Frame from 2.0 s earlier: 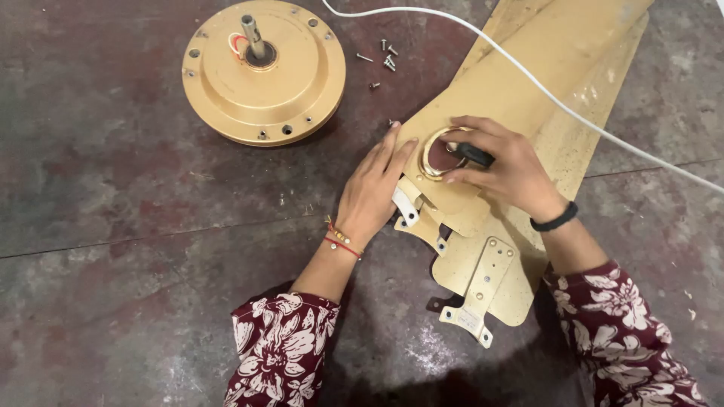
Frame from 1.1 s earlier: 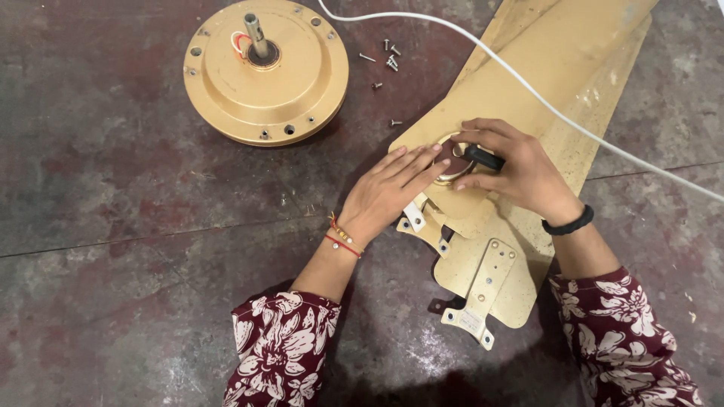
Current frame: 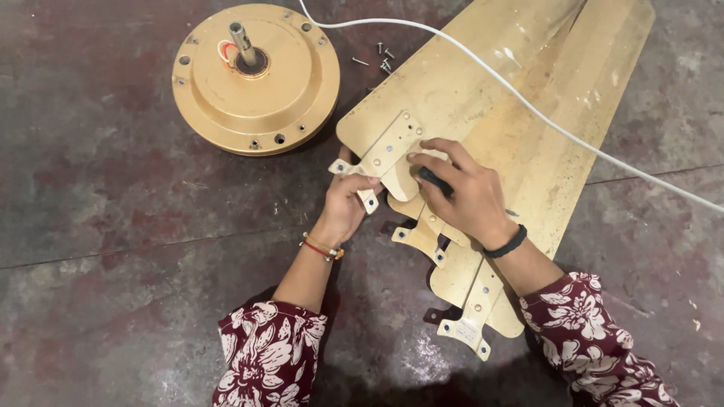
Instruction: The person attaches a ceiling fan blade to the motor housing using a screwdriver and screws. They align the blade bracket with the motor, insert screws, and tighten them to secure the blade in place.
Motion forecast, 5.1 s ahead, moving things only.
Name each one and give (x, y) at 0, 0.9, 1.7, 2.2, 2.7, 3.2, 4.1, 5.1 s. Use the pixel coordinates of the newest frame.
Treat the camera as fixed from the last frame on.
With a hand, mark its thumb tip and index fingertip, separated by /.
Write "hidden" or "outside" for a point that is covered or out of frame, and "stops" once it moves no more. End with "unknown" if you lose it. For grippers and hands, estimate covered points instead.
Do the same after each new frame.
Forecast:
gold fan blade with oval ornament: (455, 74) (459, 75) (466, 83) (473, 87) (473, 85) (473, 86) (410, 76) (477, 69)
black-handled screwdriver: (437, 182) (438, 193) (457, 199) (462, 211) (460, 210) (460, 210) (482, 202) (485, 208)
left hand: (371, 180)/(368, 139) (384, 182)/(375, 143) (391, 198)/(390, 129) (399, 198)/(394, 134) (396, 200)/(398, 135) (397, 197)/(404, 138) (362, 160)/(352, 124) (309, 151)/(331, 149)
right hand: (422, 180)/(415, 160) (425, 192)/(414, 165) (441, 194)/(436, 175) (458, 195)/(436, 168) (456, 194)/(436, 163) (456, 193)/(435, 162) (455, 180)/(468, 162) (456, 208)/(474, 182)

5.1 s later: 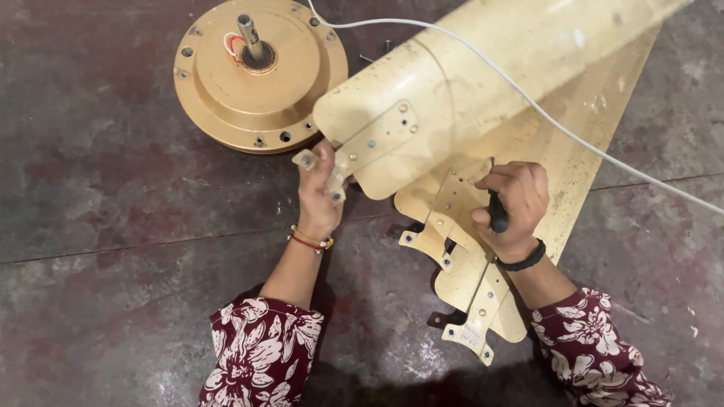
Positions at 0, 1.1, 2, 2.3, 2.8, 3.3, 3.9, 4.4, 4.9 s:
gold fan blade with oval ornament: (492, 70) (527, 97) stops
black-handled screwdriver: (497, 209) (488, 169) (467, 172) (477, 162) (459, 186) (453, 177) (454, 177) (458, 164) (445, 169)
left hand: (321, 148)/(343, 146) (367, 152)/(383, 146) (371, 153)/(386, 146) (373, 153)/(386, 147) (373, 153)/(387, 150) (379, 155)/(390, 153) (380, 153)/(392, 150) stops
right hand: (468, 207)/(485, 183) (513, 173)/(542, 153) (500, 177)/(493, 163) (493, 154)/(506, 148) (442, 195)/(472, 186) (469, 189)/(474, 154) (454, 178)/(466, 165) (462, 170)/(477, 142) (431, 170)/(459, 159)

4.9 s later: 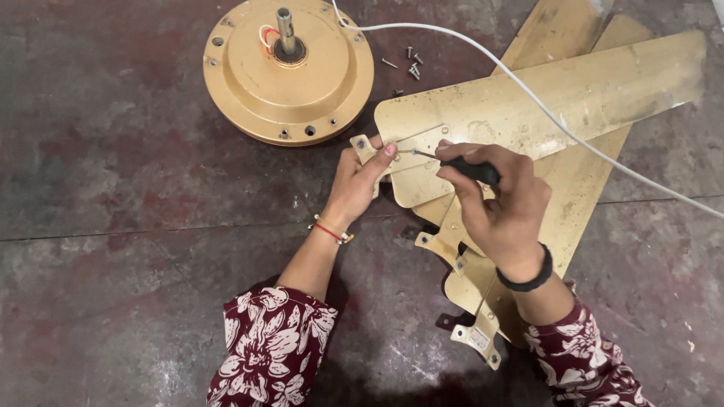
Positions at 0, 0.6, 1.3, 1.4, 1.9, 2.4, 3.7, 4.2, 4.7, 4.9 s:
gold fan blade with oval ornament: (543, 104) (546, 98) (558, 132) (561, 131) (561, 135) stops
black-handled screwdriver: (464, 166) (535, 150) (616, 189) (583, 178) (500, 188) (508, 189) (559, 176) (530, 176) (441, 117) (430, 102)
left hand: (392, 147)/(403, 143) (411, 169)/(411, 147) (427, 213)/(466, 169) (458, 238)/(467, 164) (445, 256)/(470, 173) (449, 258)/(471, 180) (402, 163)/(398, 152) (401, 166)/(401, 156) (295, 140)/(257, 122) (218, 84)/(193, 63)
right hand: (449, 167)/(479, 156) (566, 127)/(564, 130) (595, 173)/(610, 167) (553, 170)/(561, 160) (479, 223)/(478, 170) (478, 222)/(480, 172) (537, 166)/(552, 158) (515, 175)/(525, 164) (441, 128)/(437, 103) (435, 105)/(422, 79)

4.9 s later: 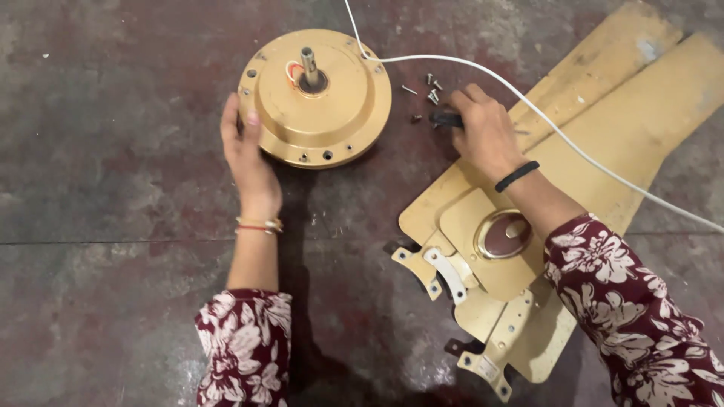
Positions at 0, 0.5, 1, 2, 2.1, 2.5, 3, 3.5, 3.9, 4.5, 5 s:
gold fan blade with oval ornament: (588, 155) (588, 155) (588, 155) (582, 153) (574, 159) (452, 174) (205, 122) (143, 160) (178, 170) (173, 169) (164, 200)
black-handled screwdriver: (452, 120) (391, 129) (438, 202) (626, 202) (624, 197) (549, 154) (481, 152) (384, 137) (416, 177) (426, 169) (368, 172)
round gold fan motor housing: (315, 98) (321, 109) (338, 151) (323, 147) (323, 147) (323, 147) (328, 163) (332, 177) (358, 200) (369, 166) (369, 166)
left hand: (252, 109)/(233, 91) (258, 117)/(242, 91) (282, 172)/(260, 148) (470, 225)/(446, 210) (474, 228)/(458, 203) (463, 221)/(476, 201) (302, 175)/(299, 158) (251, 174)/(259, 167) (287, 201)/(296, 193) (276, 205)/(284, 186) (301, 211)/(290, 193)
right hand: (457, 123)/(443, 98) (380, 130)/(378, 84) (416, 174)/(401, 152) (583, 192)/(576, 190) (575, 194)/(567, 187) (505, 173)/(480, 170) (449, 133)/(428, 142) (352, 166)/(364, 95) (390, 198)/(406, 132) (388, 199)/(395, 148) (354, 156)/(342, 137)

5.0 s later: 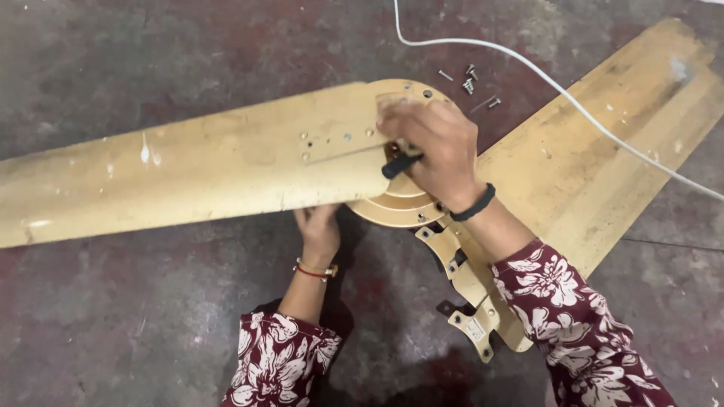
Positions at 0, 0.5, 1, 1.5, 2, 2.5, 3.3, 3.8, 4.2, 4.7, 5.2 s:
gold fan blade with oval ornament: (198, 170) (167, 155) (161, 144) (172, 106) (178, 97) (175, 94) (191, 96) (213, 101) (177, 100) (157, 107) (150, 109)
black-handled screwdriver: (405, 162) (434, 155) (449, 161) (443, 156) (447, 155) (453, 154) (524, 120) (520, 99) (529, 89) (422, 88) (419, 99)
round gold fan motor housing: (407, 153) (414, 154) (419, 154) (415, 149) (421, 151) (423, 151) (424, 157) stops
small silver screw: (494, 103) (494, 103) (494, 103) (494, 103) (494, 103) (494, 103) hidden hidden hidden hidden (396, 127)
left hand: (329, 191)/(319, 170) (291, 168)/(260, 152) (349, 149)/(347, 133) (333, 152)/(328, 139) (332, 162)/(329, 148) (328, 160)/(324, 140) (329, 160)/(324, 142) (332, 162)/(325, 137) (335, 161)/(329, 140) (331, 162)/(326, 139) (329, 164)/(326, 137)
right hand: (393, 143)/(383, 122) (417, 126)/(418, 123) (425, 127)/(433, 129) (420, 122)/(433, 129) (428, 123)/(437, 130) (431, 124)/(438, 129) (506, 107)/(503, 104) (521, 101)/(523, 80) (505, 91)/(517, 86) (415, 105)/(413, 88) (405, 126)/(401, 112)

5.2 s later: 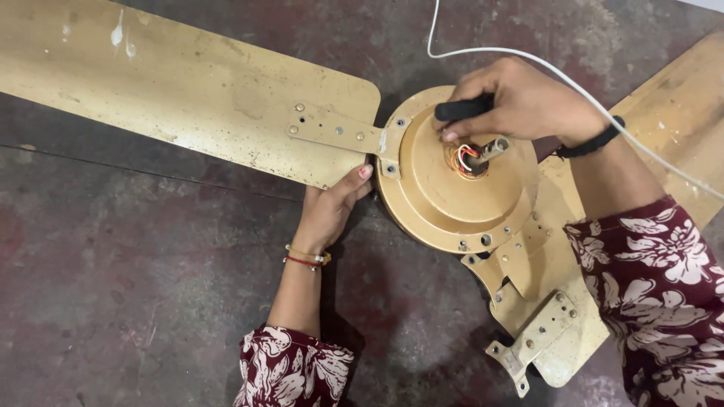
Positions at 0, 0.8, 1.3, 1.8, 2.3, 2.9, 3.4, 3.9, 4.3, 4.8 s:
black-handled screwdriver: (466, 109) (437, 98) (424, 98) (419, 91) (418, 94) (479, 45) (509, 42) (509, 40) (503, 49) (473, 72)
small silver screw: (440, 135) (399, 114) (403, 123) hidden hidden (412, 125) (414, 123) (416, 125) (414, 124) (410, 126)
left hand: (364, 170)/(360, 143) (366, 167)/(363, 145) (369, 168)/(366, 146) (372, 167)/(368, 145) (370, 168)/(365, 147) (372, 173)/(365, 147) (375, 174)/(367, 149) (377, 174)/(370, 151) stops
right hand: (450, 135)/(444, 121) (408, 117)/(414, 109) (410, 129)/(408, 114) (400, 131)/(404, 107) (396, 129)/(410, 118) (465, 62)/(468, 34) (522, 42)/(533, 9) (490, 58)/outside (520, 45)/outside (486, 69)/(510, 19)

